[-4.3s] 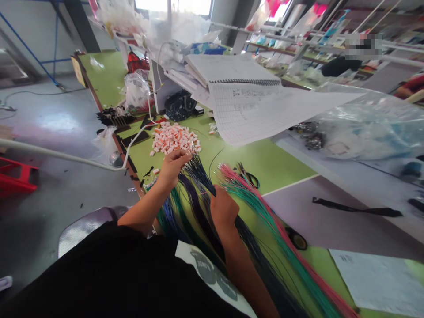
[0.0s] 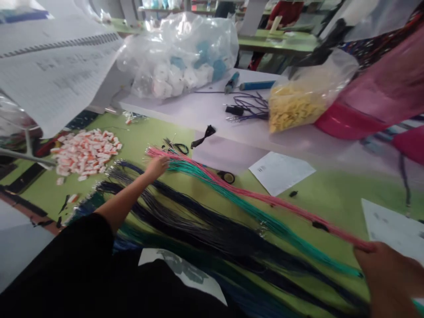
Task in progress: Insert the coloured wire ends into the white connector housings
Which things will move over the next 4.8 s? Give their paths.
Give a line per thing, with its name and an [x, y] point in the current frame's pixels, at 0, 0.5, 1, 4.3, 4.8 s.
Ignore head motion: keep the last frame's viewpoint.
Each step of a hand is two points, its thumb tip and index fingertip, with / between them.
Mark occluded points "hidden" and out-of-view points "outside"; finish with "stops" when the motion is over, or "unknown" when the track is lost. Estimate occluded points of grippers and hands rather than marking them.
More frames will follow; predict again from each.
pink wire bundle: hidden [258, 210] [242, 229] [138, 228] [150, 215]
teal wire bundle: [264, 217] [264, 217] [264, 217] hidden [208, 198]
left hand: [167, 165]/[171, 164] [232, 181]/[235, 193] [187, 156]/[186, 159] [148, 212]/[154, 230] [161, 185]/[159, 196]

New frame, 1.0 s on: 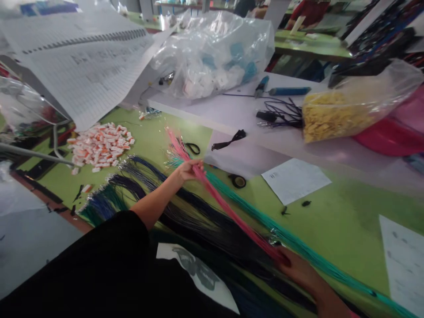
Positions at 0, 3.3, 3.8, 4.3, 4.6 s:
pink wire bundle: [255, 237] [155, 227] [164, 215] [192, 207] [199, 199]
teal wire bundle: [278, 231] hidden [224, 202] stops
left hand: [201, 157]/[200, 161] [163, 210]/[167, 229] [178, 185]/[175, 196] [157, 151]/[155, 152] [149, 150]/[146, 153]

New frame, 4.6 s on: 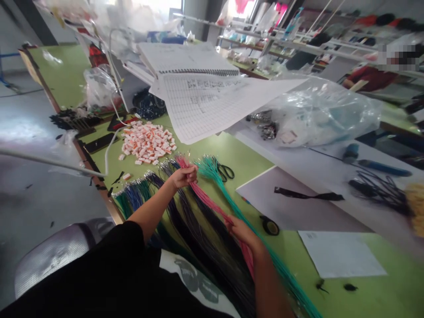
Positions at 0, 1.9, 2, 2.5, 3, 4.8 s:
pink wire bundle: [240, 237] [223, 231] [225, 233] [217, 225] [217, 227] [243, 231]
teal wire bundle: [268, 247] hidden hidden [251, 234] [218, 195] [218, 195]
left hand: [196, 165]/[193, 168] [191, 159]/[192, 161] [191, 160]/[191, 162] [191, 152]/[194, 156] [202, 160]/[196, 168] [194, 138]/[186, 143]

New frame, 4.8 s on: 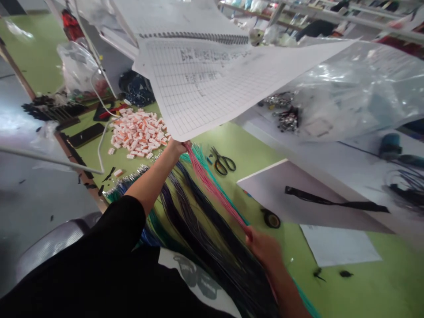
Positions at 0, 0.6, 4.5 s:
pink wire bundle: [246, 230] [276, 278] outside
left hand: [192, 128]/[182, 134] [169, 125]/[168, 133] unknown
right hand: [249, 236]/[247, 237] [260, 271]/[258, 257] outside

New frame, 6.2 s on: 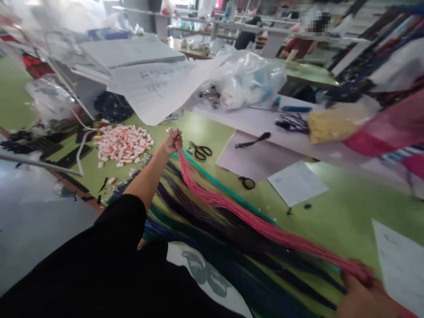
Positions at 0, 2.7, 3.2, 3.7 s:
pink wire bundle: [260, 225] [225, 193] stops

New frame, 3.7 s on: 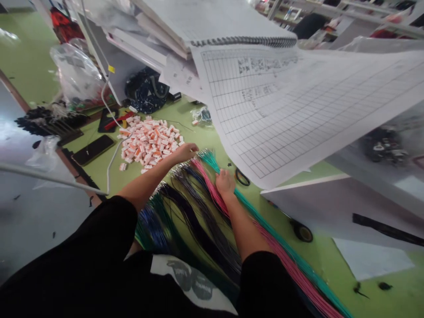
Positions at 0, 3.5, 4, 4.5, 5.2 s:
right hand: [214, 174]/[219, 169] [188, 174]/[188, 175] [181, 181]/[185, 175] [137, 234]/[138, 233] [131, 220]/[131, 225]

